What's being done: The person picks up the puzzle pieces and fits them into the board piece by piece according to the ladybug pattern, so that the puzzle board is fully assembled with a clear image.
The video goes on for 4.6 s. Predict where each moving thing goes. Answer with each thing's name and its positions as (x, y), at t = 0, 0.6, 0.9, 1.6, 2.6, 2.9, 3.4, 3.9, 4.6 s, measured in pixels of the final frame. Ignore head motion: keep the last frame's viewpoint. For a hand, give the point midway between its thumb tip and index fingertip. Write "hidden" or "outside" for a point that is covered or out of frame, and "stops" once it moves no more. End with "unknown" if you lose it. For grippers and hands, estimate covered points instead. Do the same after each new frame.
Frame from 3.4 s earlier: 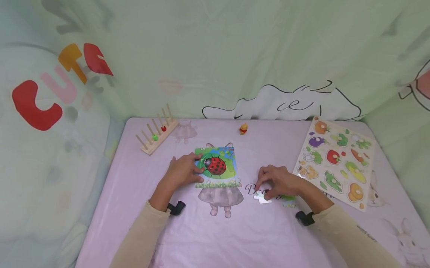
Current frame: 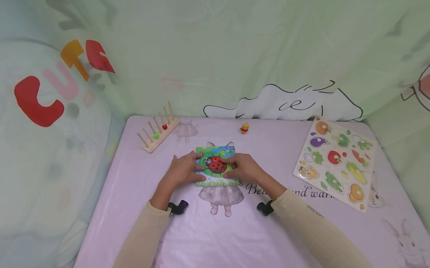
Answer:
left hand: (216, 172) (222, 167) stops
right hand: (232, 168) (233, 169) (232, 165) (232, 167) (247, 171) (264, 177) (284, 187) (294, 193) (296, 192)

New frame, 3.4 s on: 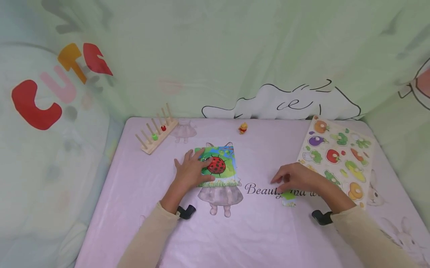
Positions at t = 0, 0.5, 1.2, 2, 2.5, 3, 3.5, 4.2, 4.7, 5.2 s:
green corner jigsaw piece: (288, 199) (288, 197) (287, 195) (268, 180) (242, 174) (233, 173) (230, 177) stops
right hand: (283, 187) (293, 192) (295, 191) (276, 176) (253, 169) (241, 170) (239, 171) (241, 168) (241, 171) (240, 174)

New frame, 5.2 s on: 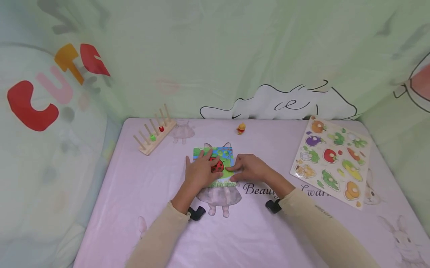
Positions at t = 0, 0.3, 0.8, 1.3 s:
left hand: (231, 165) (227, 166) (217, 178) (216, 177)

